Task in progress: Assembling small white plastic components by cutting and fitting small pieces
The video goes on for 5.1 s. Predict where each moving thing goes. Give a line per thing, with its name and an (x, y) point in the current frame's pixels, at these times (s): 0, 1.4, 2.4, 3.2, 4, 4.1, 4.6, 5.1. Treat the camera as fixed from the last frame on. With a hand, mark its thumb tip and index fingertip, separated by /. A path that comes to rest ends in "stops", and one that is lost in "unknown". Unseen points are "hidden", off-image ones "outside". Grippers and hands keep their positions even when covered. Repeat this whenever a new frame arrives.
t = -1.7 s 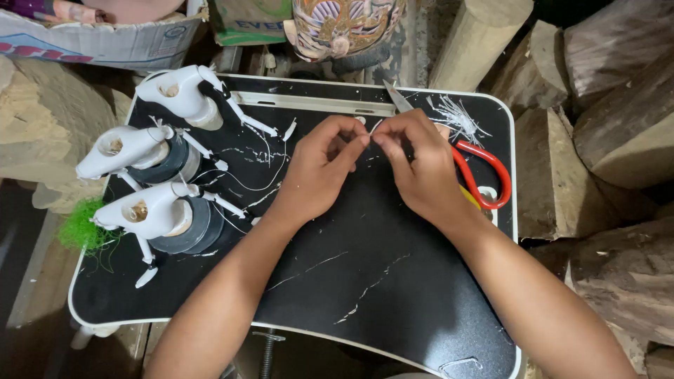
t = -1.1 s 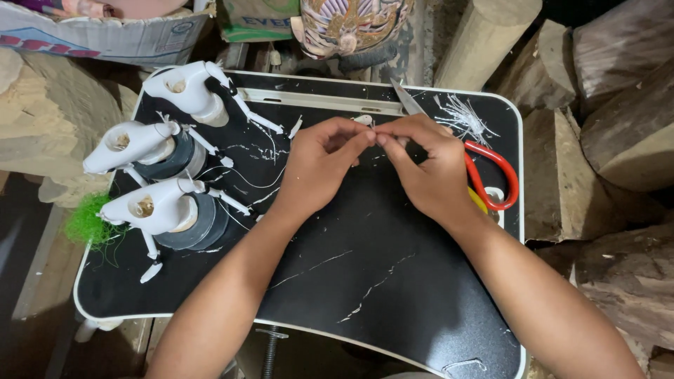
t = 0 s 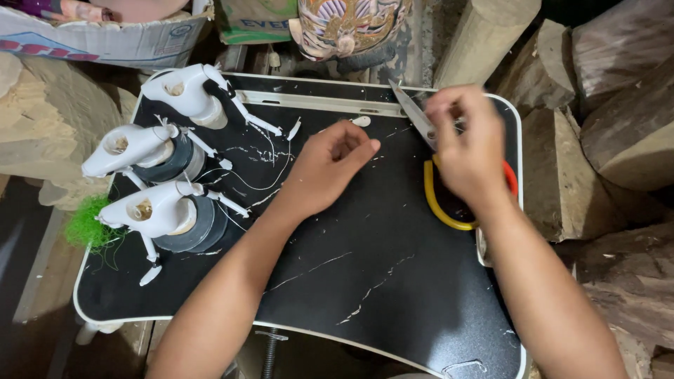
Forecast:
small white jointed puppet arm: (361, 121) (356, 125) (369, 130) (349, 133) (333, 121) (330, 119) (315, 113) (337, 123)
left hand: (375, 148)/(369, 150) (341, 138)/(343, 125) (349, 138)/(361, 133) (362, 139)/(367, 143) (348, 126)/(349, 142) (346, 124)/(348, 141) (337, 116)/(343, 132) (357, 127)/(355, 140)
right hand: (434, 106)/(427, 110) (367, 157)/(364, 123) (366, 143)/(371, 113) (368, 139)/(377, 143) (375, 134)/(387, 137) (376, 134)/(385, 135) (381, 134)/(385, 129) (384, 137)/(389, 133)

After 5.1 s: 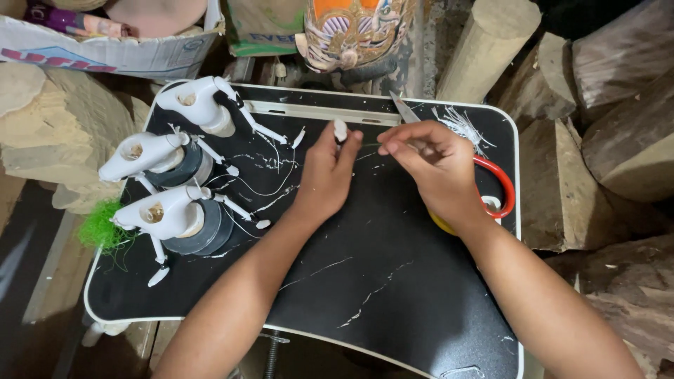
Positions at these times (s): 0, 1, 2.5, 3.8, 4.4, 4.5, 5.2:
small white jointed puppet arm: (340, 131) (334, 140) (342, 160) (335, 154) (332, 154) (335, 154) (335, 134)
thin green thread: (371, 147) (387, 161) (387, 180) (383, 186) (388, 187) (391, 189) (373, 155)
left hand: (360, 135)/(358, 148) (353, 132)/(369, 127) (379, 152)/(385, 138) (381, 150)/(381, 140) (377, 149)/(378, 137) (378, 149)/(378, 138) (347, 144)/(371, 119)
right hand: (385, 144)/(390, 140) (390, 138)/(392, 135) (383, 156)/(378, 157) (380, 159)/(378, 159) (377, 156)/(382, 145) (380, 155)/(383, 146) (384, 148)/(384, 143)

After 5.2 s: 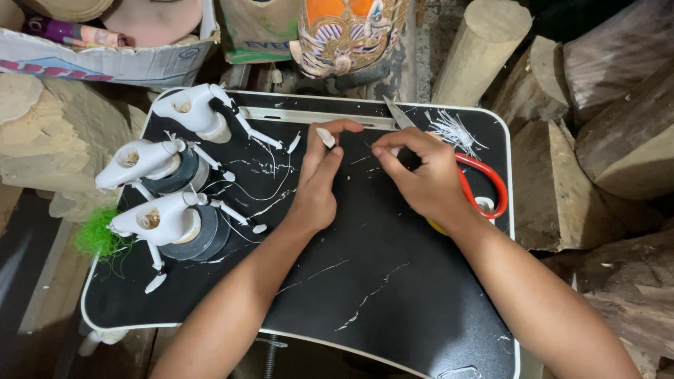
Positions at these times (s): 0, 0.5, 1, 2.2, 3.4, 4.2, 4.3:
small white jointed puppet arm: (326, 139) (334, 143) (353, 151) (350, 151) (348, 155) stops
left hand: (339, 149)/(362, 124) (358, 144)/(350, 136) (373, 152)/(363, 139) (366, 152)/(372, 144) (366, 155)/(366, 147) stops

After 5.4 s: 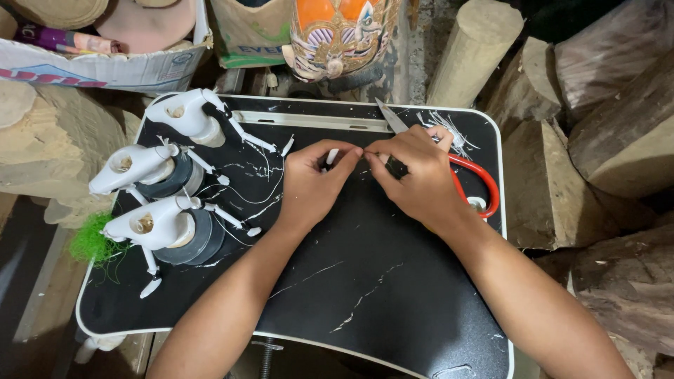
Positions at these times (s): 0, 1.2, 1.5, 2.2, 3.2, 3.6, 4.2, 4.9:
small white jointed puppet arm: (333, 157) (342, 162) (343, 163) (359, 162) stops
left hand: (354, 155)/(357, 149) (365, 159)/(369, 155) (339, 153)/(363, 139) (358, 155)/(373, 139) stops
right hand: (363, 151)/(368, 152) (377, 149)/(379, 150) (376, 150)/(378, 152) (380, 142)/(386, 149) (379, 141)/(383, 144) (374, 144)/(379, 146) (374, 149)/(378, 151) (372, 150)/(374, 152)

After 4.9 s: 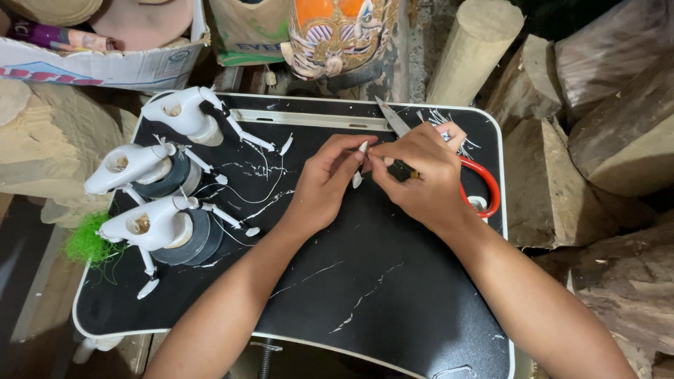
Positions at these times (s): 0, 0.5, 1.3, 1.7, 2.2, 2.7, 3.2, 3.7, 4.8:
small white jointed puppet arm: (360, 163) (344, 161) (339, 155) (340, 156) (365, 167) (371, 170) (371, 171) (371, 170) (363, 149)
thin green thread: hidden (365, 150) (371, 153) (389, 154) (394, 159) hidden hidden hidden hidden
left hand: (361, 155)/(375, 138) (352, 152)/(365, 142) (353, 149)/(361, 151) (357, 153)/(361, 143) (361, 161)/(378, 136) (368, 167)/(382, 139) (369, 166)/(381, 139) (370, 167)/(382, 140) (362, 157)/(355, 140)

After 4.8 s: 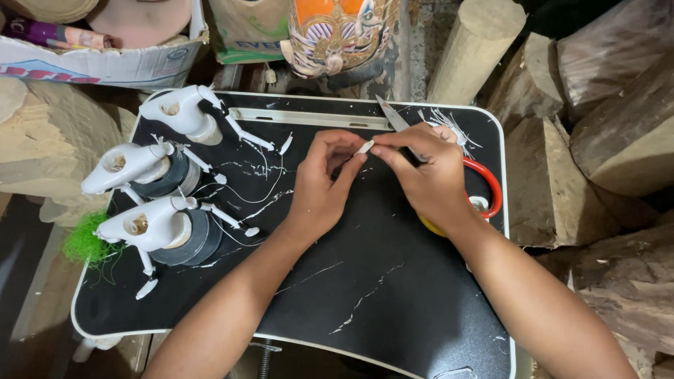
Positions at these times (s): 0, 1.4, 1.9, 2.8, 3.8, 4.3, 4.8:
small white jointed puppet arm: (363, 148) (358, 159) (383, 200) (363, 177) (355, 176) (352, 172) (337, 158)
white puppet torso with limbs: (124, 165) (124, 165) (124, 165) (124, 165) (136, 160) (144, 160) (147, 160)
left hand: (363, 157)/(356, 139) (354, 150)/(360, 156) (386, 190)/(387, 190) (366, 180)/(365, 171) (358, 166)/(364, 170) (353, 161)/(357, 162) (333, 145)/(337, 151)
right hand: (376, 148)/(377, 140) (364, 161)/(366, 147) (358, 196)/(349, 176) (361, 193)/(363, 183) (347, 214)/(359, 202) (346, 215)/(365, 203) (357, 196)/(369, 190)

